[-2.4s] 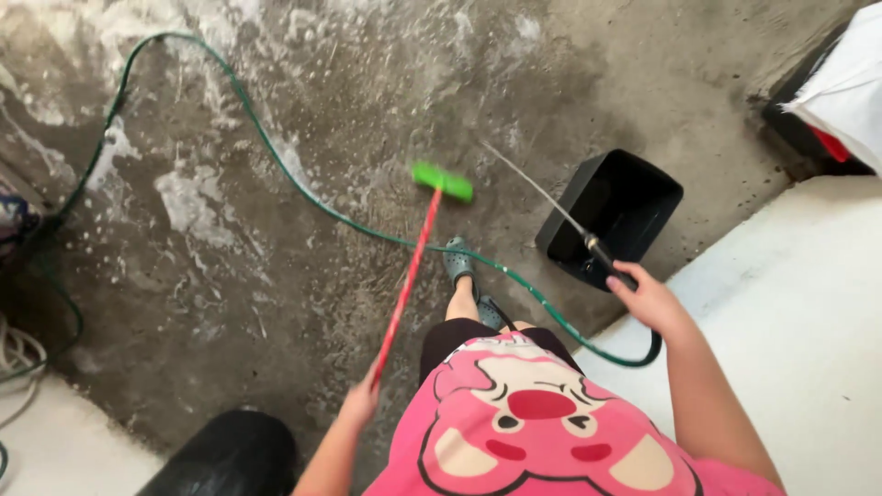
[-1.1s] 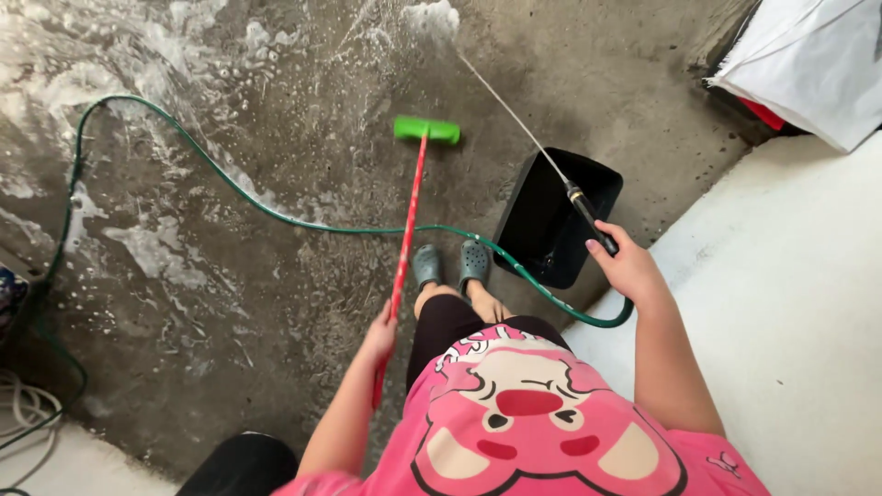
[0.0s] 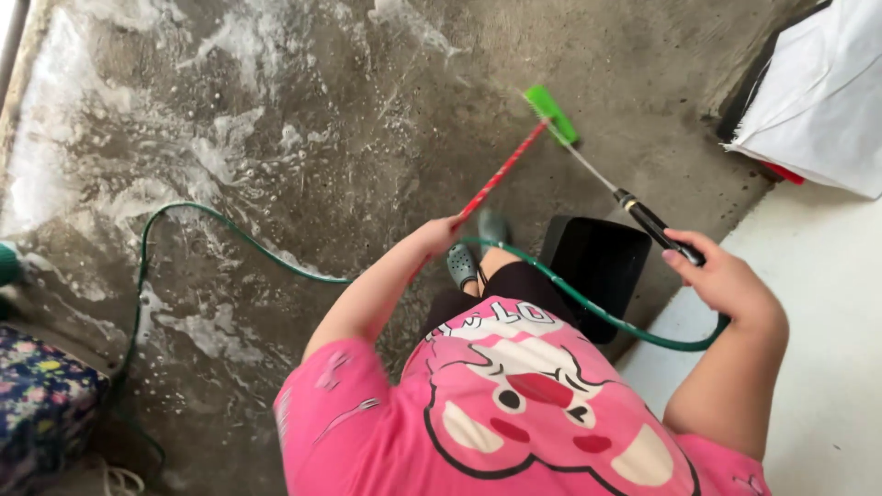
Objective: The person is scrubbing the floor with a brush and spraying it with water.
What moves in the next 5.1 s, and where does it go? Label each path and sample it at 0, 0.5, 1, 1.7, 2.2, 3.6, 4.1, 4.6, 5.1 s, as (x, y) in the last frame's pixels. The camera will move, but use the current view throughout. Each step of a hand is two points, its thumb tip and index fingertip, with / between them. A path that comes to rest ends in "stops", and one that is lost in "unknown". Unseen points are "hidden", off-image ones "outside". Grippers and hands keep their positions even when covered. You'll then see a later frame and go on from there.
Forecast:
green scrub brush with long red handle: (507, 165) (457, 89) (354, 8) outside outside (283, 44) outside outside outside
green hose with black spray nozzle: (653, 226) (615, 129) (523, 76) outside outside outside outside outside outside
left hand: (458, 233)/(467, 214) (377, 127)/(386, 123) (268, 38)/(298, 26) outside (170, 85)/(183, 63) (349, 131)/(339, 123) (299, 86)/(286, 76) outside (417, 31)/(394, 23)
right hand: (664, 254)/(667, 237) (635, 150)/(630, 137) (530, 99)/(535, 86) (437, 19)/(456, 7) outside outside outside outside outside

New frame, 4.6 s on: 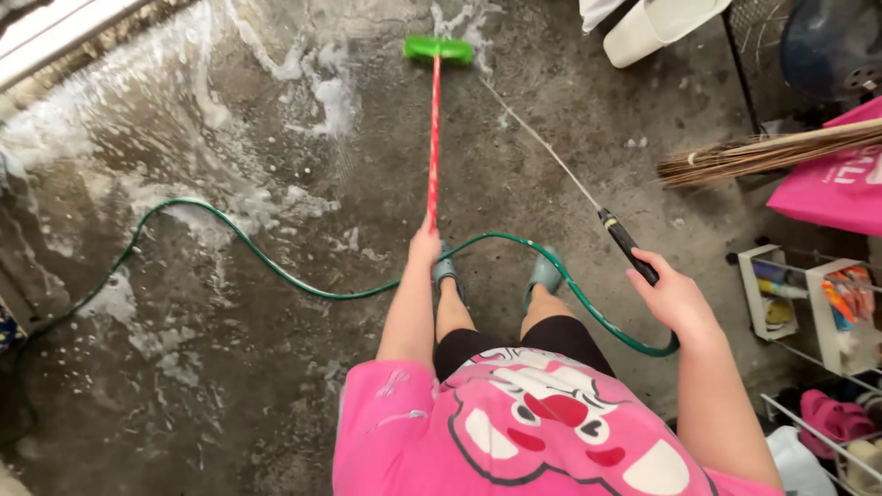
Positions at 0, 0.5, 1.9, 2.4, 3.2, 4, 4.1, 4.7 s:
green scrub brush with long red handle: (434, 135) (500, 244) (470, 6) (431, 33) (499, 319) (303, 292) (330, 318) (275, 339)
green hose with black spray nozzle: (627, 245) (708, 216) outside outside (440, 162) (296, 181) (294, 193) (355, 326)
left hand: (435, 230)/(429, 208) (503, 355)/(490, 328) (497, 100)/(485, 89) (493, 115)/(477, 110) (614, 346)/(592, 349) (391, 346)/(372, 342) (417, 382)/(395, 374) (343, 403)/(326, 390)
right hand: (627, 275)/(636, 253) (720, 243)/(721, 218) outside outside (478, 155)/(448, 151) (328, 189)/(306, 173) (326, 200)/(303, 183) (386, 348)/(369, 325)

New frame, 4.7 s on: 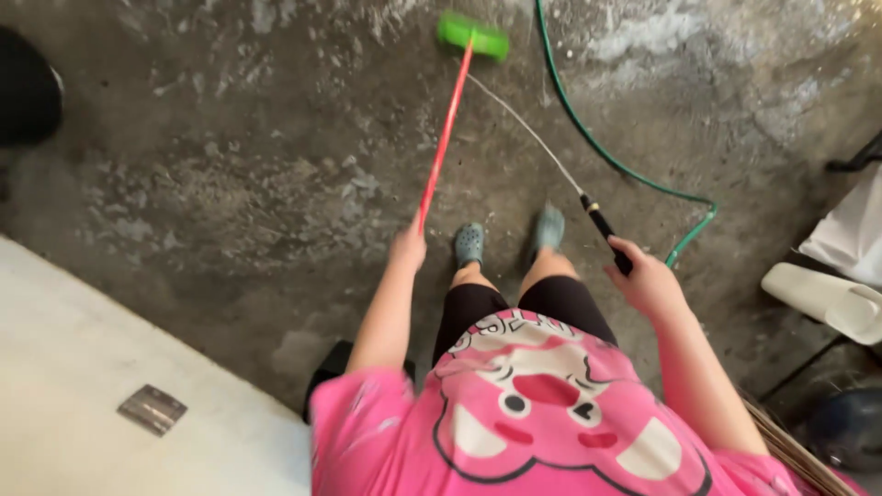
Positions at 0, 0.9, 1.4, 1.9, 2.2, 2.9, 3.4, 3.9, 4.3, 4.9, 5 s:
green scrub brush with long red handle: (448, 127) (408, 298) (426, 350) (435, 385) (489, 357) (504, 343) (540, 353) (507, 371) (575, 283) (597, 278) (613, 272)
green hose with black spray nozzle: (604, 230) (604, 409) (598, 463) outside outside outside outside (627, 486) (655, 458) (654, 464) (656, 474)
left hand: (420, 231)/(420, 207) (386, 406)/(381, 384) (391, 453)/(391, 432) (368, 470)/(377, 446) (428, 431)/(430, 410) (453, 421)/(452, 401) (478, 428)/(480, 406) (455, 454)/(457, 434) (508, 352)/(512, 335) (524, 338)/(531, 322) (535, 326)/(544, 309)
right hand: (606, 273)/(613, 243) (609, 442)/(616, 415) (593, 495)/(603, 471) outside outside outside outside outside/(629, 489) (643, 484)/(651, 469) (644, 487)/(654, 473) outside/(652, 483)

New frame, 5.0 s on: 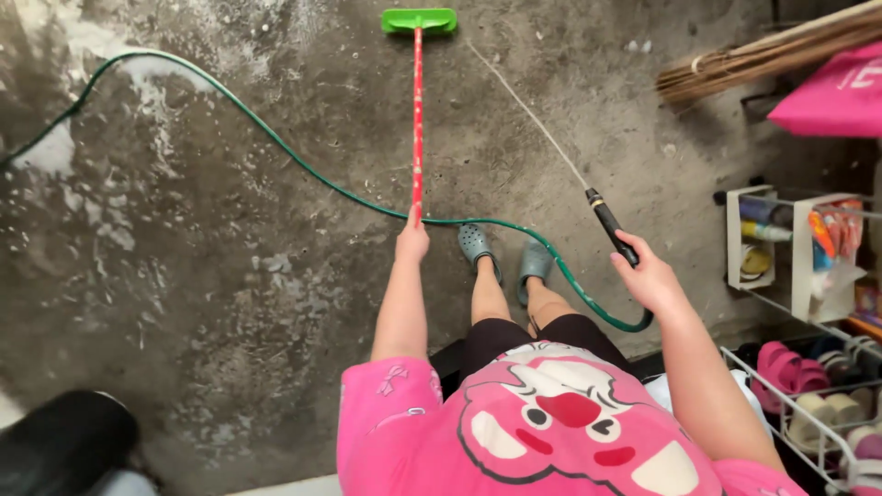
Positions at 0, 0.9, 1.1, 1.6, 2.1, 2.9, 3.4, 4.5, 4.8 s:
green scrub brush with long red handle: (418, 117) (518, 170) (543, 229) (643, 65) (609, 33) (538, 77) (556, 88) (629, 14) outside
green hose with black spray nozzle: (609, 226) (743, 284) (768, 290) (776, 273) (731, 233) (730, 197) (738, 164) (810, 91) (811, 81)
left hand: (421, 225)/(415, 206) (516, 245)/(508, 227) (518, 312)/(513, 287) (533, 151)/(541, 122) (505, 82)/(526, 69) (454, 152)/(468, 127) (473, 159)/(491, 131) (532, 77)/(548, 60) (606, 39)/(620, 23)
right hand: (612, 260)/(620, 237) (746, 316)/(752, 293) (767, 321)/(773, 300) (761, 302)/(775, 288) (717, 260)/(734, 249) (712, 219)/(727, 210) (719, 189)/(735, 176) (804, 118)/(812, 107) (807, 109)/(815, 97)

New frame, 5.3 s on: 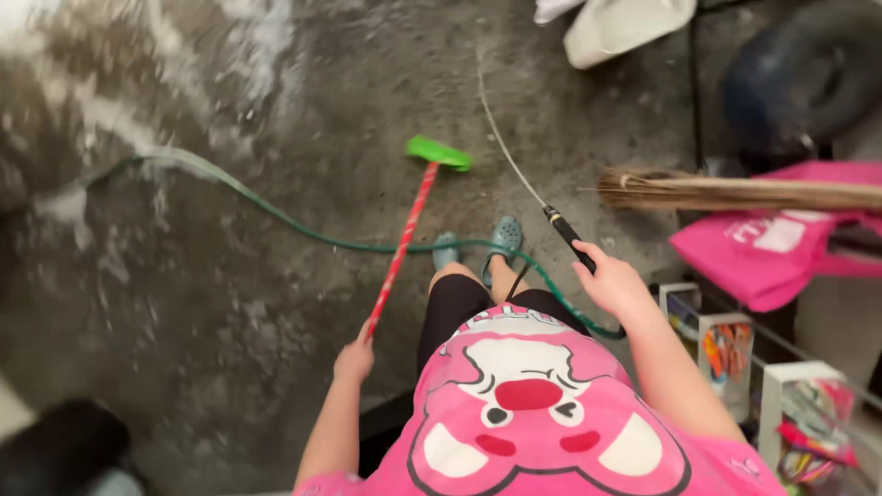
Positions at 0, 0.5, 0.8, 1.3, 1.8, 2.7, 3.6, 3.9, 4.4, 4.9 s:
green scrub brush with long red handle: (407, 237) (361, 156) (326, 125) (313, 235) (252, 101) (299, 209) (327, 304) (356, 371) (373, 437) (326, 366)
green hose with black spray nozzle: (569, 238) (446, 177) (392, 153) (322, 133) (295, 55) (384, 217) (410, 353) (448, 404) (434, 448) (410, 454)
left hand: (372, 337)/(370, 315) (375, 253)/(367, 237) (330, 224)/(326, 207) (338, 334)/(333, 317) (295, 189)/(283, 175) (315, 312)/(307, 291) (349, 391)/(341, 374) (383, 465)/(377, 449) outside (360, 437)/(348, 422)
right hand: (576, 265)/(579, 242) (454, 205)/(457, 182) (401, 184)/(404, 158) (339, 161)/(339, 137) (310, 76)/(310, 53) (392, 247)/(399, 220) (419, 380)/(422, 353) (466, 436)/(463, 407) (452, 479)/(447, 452) (427, 489)/(422, 462)

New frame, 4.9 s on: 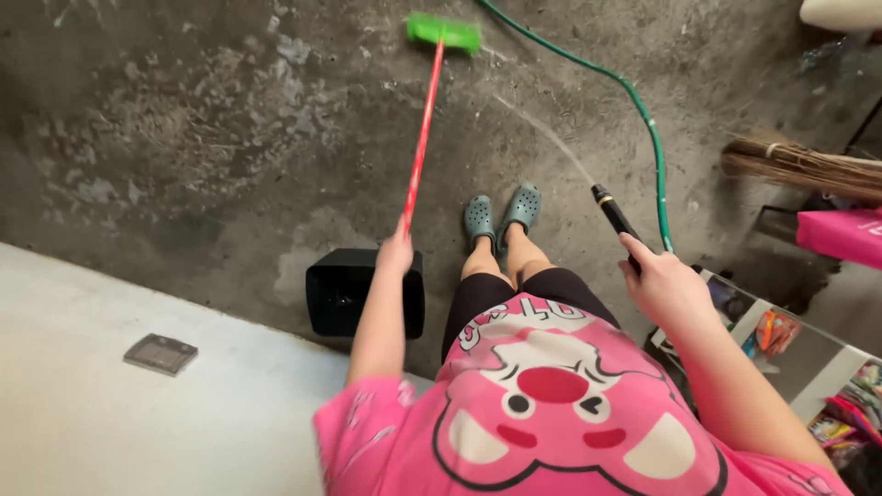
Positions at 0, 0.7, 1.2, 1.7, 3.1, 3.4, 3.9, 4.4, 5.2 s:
green scrub brush with long red handle: (423, 131) (459, 105) (464, 55) (406, 90) (439, 100) (369, 188) (419, 37) (384, 93) outside
green hose with black spray nozzle: (616, 222) (629, 167) (647, 125) (615, 188) (574, 255) (562, 219) (549, 176) (543, 118) outside
left hand: (410, 235)/(403, 212) (427, 213)/(423, 189) (448, 173)/(442, 153) (357, 204)/(355, 180) (385, 198)/(385, 174) (327, 282)/(327, 258) (401, 107)/(395, 83) (351, 209)/(350, 186) (384, 26)/(383, 2)
right hand: (621, 268)/(624, 239) (631, 205)/(636, 180) (649, 161)/(654, 137) (612, 226)/(621, 203) (573, 285)/(581, 267) (561, 253)/(570, 232) (545, 208)/(556, 188) (542, 157)/(552, 131) outside

